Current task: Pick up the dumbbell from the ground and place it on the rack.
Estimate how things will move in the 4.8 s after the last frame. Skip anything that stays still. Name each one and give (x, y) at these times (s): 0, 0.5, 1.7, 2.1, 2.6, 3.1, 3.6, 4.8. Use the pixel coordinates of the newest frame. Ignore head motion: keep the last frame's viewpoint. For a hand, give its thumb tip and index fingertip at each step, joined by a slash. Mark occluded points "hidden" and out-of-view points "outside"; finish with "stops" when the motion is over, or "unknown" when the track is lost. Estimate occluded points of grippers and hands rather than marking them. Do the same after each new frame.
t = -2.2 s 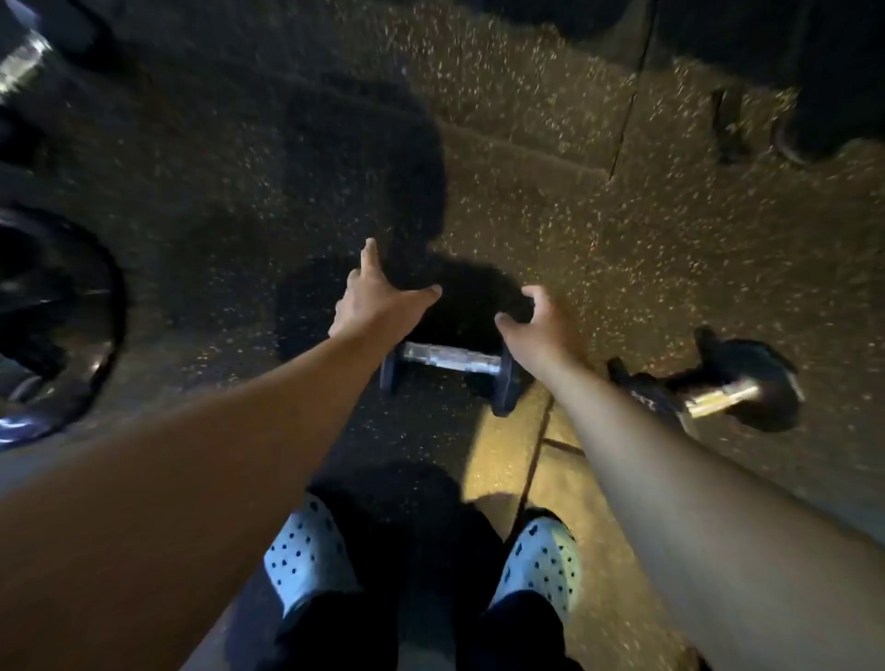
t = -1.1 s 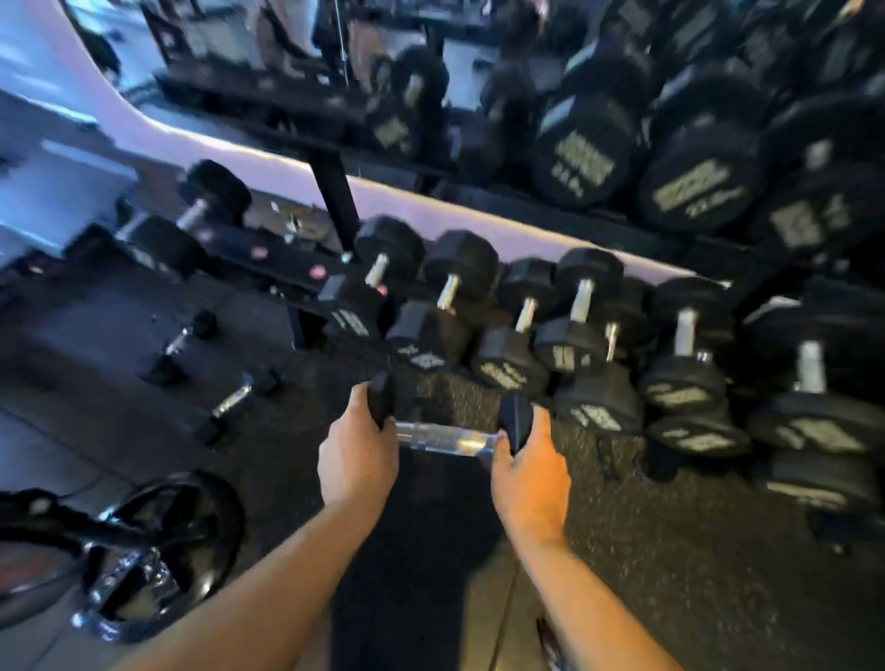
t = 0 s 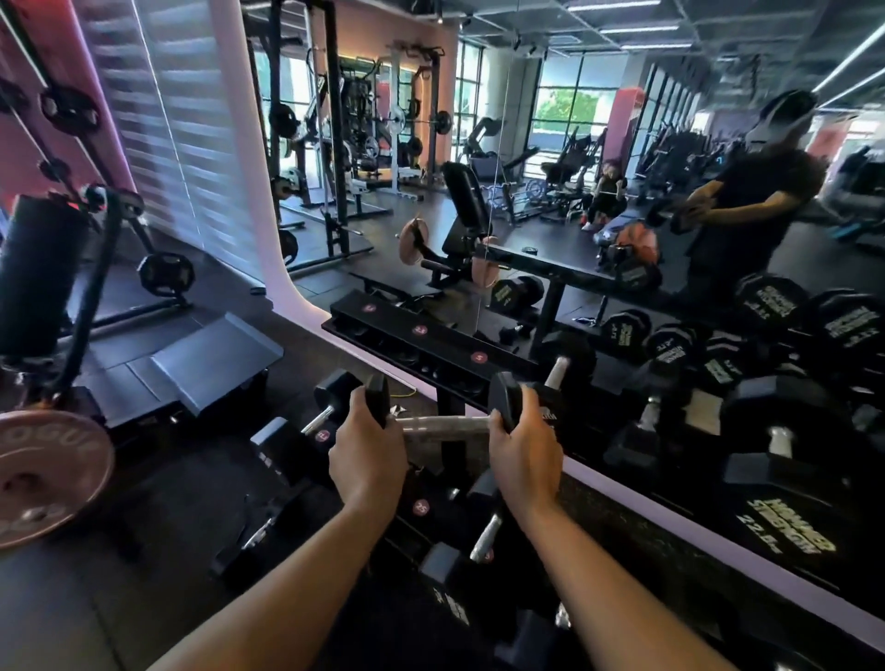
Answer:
small black dumbbell with thin ends: (445, 427) (416, 310) (365, 295) (368, 298) stops
left hand: (385, 415)/(372, 388) (378, 306)/(371, 296) (352, 302)/(335, 299) (355, 301)/(338, 299) (383, 271)/(362, 265) (539, 297)/(542, 297) (841, 582)/(860, 575) unknown
right hand: (498, 409)/(520, 380) (446, 293)/(461, 276) (378, 280)/(379, 271) (383, 281)/(385, 274) (409, 267)/(411, 266) (578, 314)/(584, 314) outside unknown

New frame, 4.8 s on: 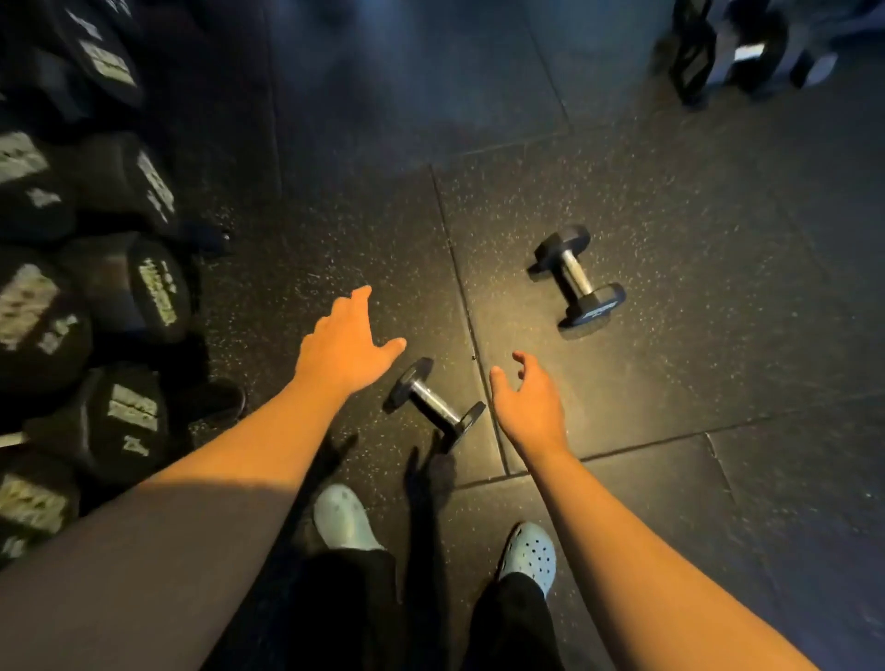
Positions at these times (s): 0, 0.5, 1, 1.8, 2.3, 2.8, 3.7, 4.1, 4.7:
left hand: (405, 338)/(365, 284) (437, 369)/(419, 334) (421, 353)/(414, 339) unknown
right hand: (496, 364)/(514, 351) (465, 392)/(490, 392) (474, 388)/(489, 386) unknown

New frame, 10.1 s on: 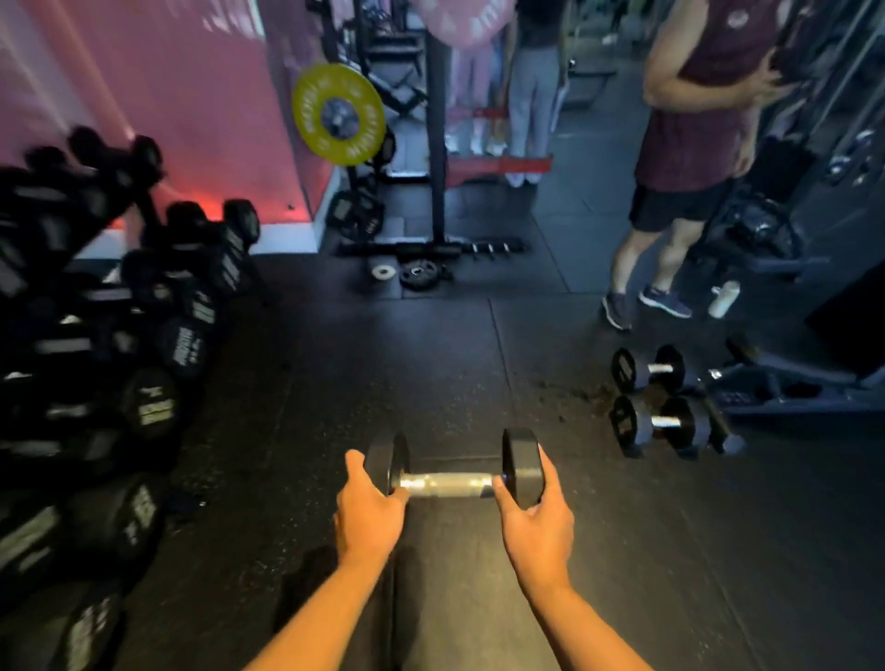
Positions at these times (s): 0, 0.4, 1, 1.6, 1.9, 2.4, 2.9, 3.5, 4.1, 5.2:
black dumbbell with thicker ends: (451, 484) (137, 524) hidden hidden hidden hidden hidden hidden hidden hidden
left hand: (402, 486)/(366, 468) (41, 560)/outside unknown
right hand: (484, 478)/(526, 442) (176, 498)/(222, 425) unknown

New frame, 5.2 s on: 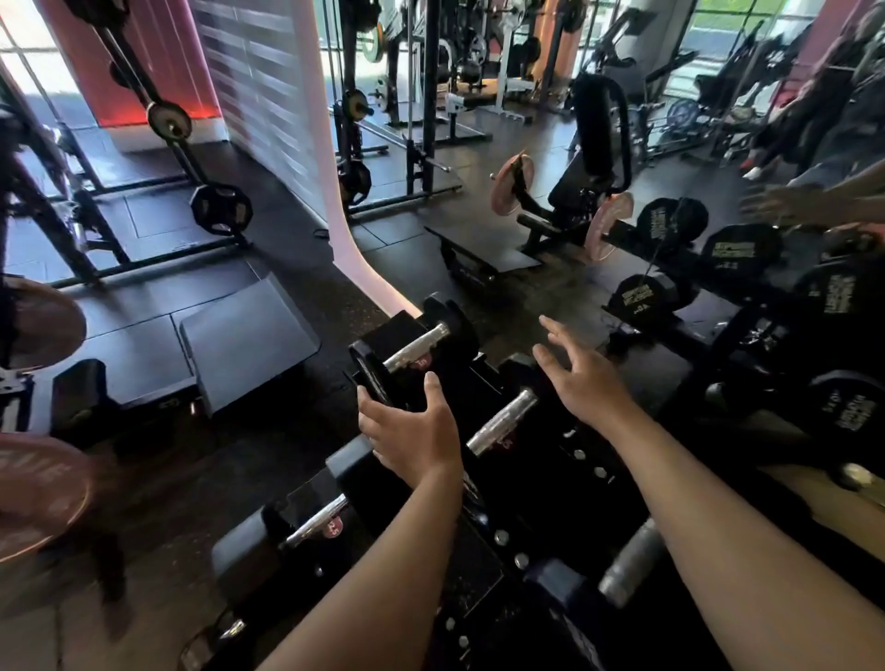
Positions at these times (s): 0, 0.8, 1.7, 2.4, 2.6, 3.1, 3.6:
black dumbbell with thicker ends: (632, 560) (632, 560) (632, 560) (632, 560) (632, 560) (632, 560) (663, 578)
left hand: (424, 368)/(361, 385) (381, 350)/(360, 340) (466, 417)/(435, 424) (460, 426)/(434, 430) (465, 423)/(427, 430) (564, 503)/(481, 488) (611, 586)/(567, 556)
right hand: (534, 343)/(535, 313) (446, 310)/(450, 309) (526, 369)/(535, 359) (523, 374)/(533, 370) (531, 376)/(538, 369) (635, 450)/(637, 431) (668, 501)/(656, 461)

